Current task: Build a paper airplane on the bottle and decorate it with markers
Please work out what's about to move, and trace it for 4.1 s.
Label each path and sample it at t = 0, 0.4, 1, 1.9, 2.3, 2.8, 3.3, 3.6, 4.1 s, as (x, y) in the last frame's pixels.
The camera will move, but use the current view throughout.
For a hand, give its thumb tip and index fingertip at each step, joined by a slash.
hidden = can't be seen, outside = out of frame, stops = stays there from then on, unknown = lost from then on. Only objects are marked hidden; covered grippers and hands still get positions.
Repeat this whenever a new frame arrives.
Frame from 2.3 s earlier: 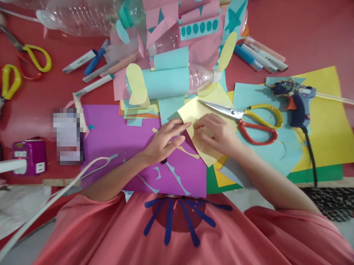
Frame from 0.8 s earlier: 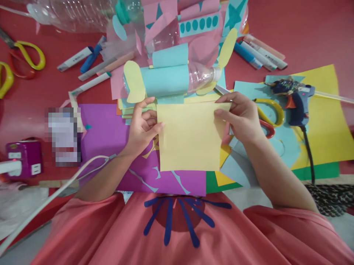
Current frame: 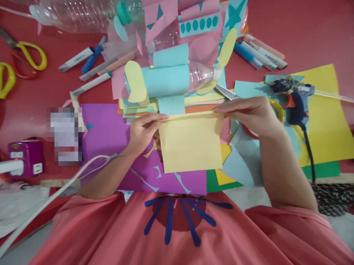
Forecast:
pale yellow paper sheet: (191, 141) (194, 145) (197, 143) (199, 144) (199, 144) (200, 147) (201, 148) (200, 148) (198, 147)
left hand: (162, 119)/(167, 120) (170, 119)/(180, 119) (167, 111)/(176, 109) (176, 115)/(174, 118) (174, 116)/(175, 118) (171, 116)/(176, 115) (174, 119)/(176, 120) (176, 121)/(177, 120) (174, 119)/(176, 119)
right hand: (225, 114)/(216, 115) (206, 101)/(199, 106) (183, 115)/(190, 122) (183, 121)/(189, 123) (183, 121)/(188, 122) (179, 124)/(185, 128) (180, 125)/(185, 128) (179, 125)/(185, 129) (181, 123)/(189, 127)

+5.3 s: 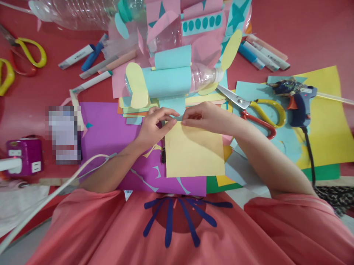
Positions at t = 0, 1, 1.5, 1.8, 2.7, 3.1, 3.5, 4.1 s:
pale yellow paper sheet: (195, 149) (191, 149) (191, 148) (191, 143) (208, 125) (208, 108) (214, 119) (208, 101)
left hand: (175, 120)/(177, 118) (176, 120)/(176, 120) (175, 118)/(175, 118) (173, 118)/(173, 118) (173, 120)/(175, 121) (167, 112)/(168, 108) (175, 121)/(174, 109) (176, 118)/(168, 105)
right hand: (181, 123)/(187, 128) (188, 121)/(196, 126) (194, 121)/(205, 125) (202, 116)/(212, 119) (217, 82)/(222, 88) (221, 94)/(218, 87) (221, 97)/(215, 96) (273, 96)/(269, 91)

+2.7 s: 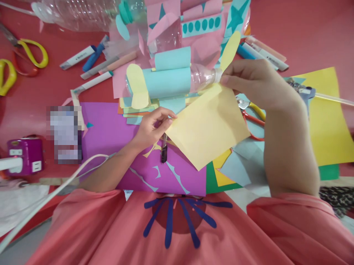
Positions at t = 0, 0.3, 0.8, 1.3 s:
pale yellow paper sheet: (207, 125) (207, 109) (213, 119) (208, 102)
left hand: (173, 120)/(175, 121) (167, 112)/(168, 108) (175, 121)/(174, 109) (176, 118)/(168, 105)
right hand: (217, 82)/(221, 89) (221, 94)/(218, 88) (221, 98)/(215, 96) (272, 97)/(268, 92)

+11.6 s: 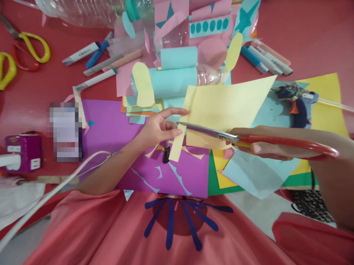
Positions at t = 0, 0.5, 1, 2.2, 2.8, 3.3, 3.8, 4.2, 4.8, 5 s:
pale yellow paper sheet: (224, 112) (222, 114) (227, 125) stops
scissors with red and yellow handles: hidden hidden (275, 132) (265, 139) stops
bottle airplane with blue and yellow paper: (179, 79) (179, 79) (179, 79) (179, 79) (186, 81) (184, 59) (201, 91) (198, 87) (201, 86) (202, 86)
dark blue hot glue gun: (300, 102) (300, 102) (300, 102) (300, 102) (312, 100) (326, 110) (270, 117) (243, 112) (237, 116) (235, 116)
small pale yellow paper strip: (178, 144) (177, 143) (180, 151) (188, 137) stops
left hand: (182, 136)/(187, 115) (183, 134)/(186, 113) (185, 141)/(193, 122) (142, 98)/(145, 104) (161, 99)/(140, 72) (148, 91)/(140, 75) (173, 116)/(158, 92) (170, 113)/(155, 93) (172, 118)/(158, 95) (173, 119)/(158, 95)

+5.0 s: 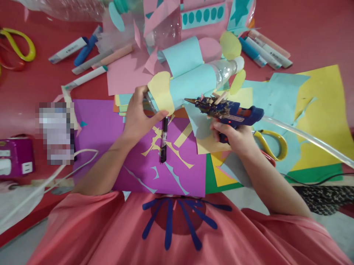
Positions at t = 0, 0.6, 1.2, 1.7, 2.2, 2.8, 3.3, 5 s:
bottle airplane with blue and yellow paper: (196, 82) (195, 82) (194, 81) (193, 80) (192, 80) (191, 79) (190, 79) (173, 73)
dark blue hot glue gun: (230, 114) (230, 113) (235, 110) (240, 107) (246, 104) (248, 102) (250, 102) hidden
left hand: (168, 118)/(152, 93) (168, 116)/(152, 93) (166, 114)/(151, 93) (165, 115)/(148, 91) (164, 114)/(148, 90) (162, 109)/(146, 91) (162, 108)/(145, 91) (137, 89)/(129, 64)
right hand: (212, 125)/(212, 129) (209, 121)/(215, 129) (214, 120)/(221, 132) (218, 119)/(223, 129) (224, 116)/(228, 124) (227, 115)/(229, 124) (228, 114)/(230, 124) unknown

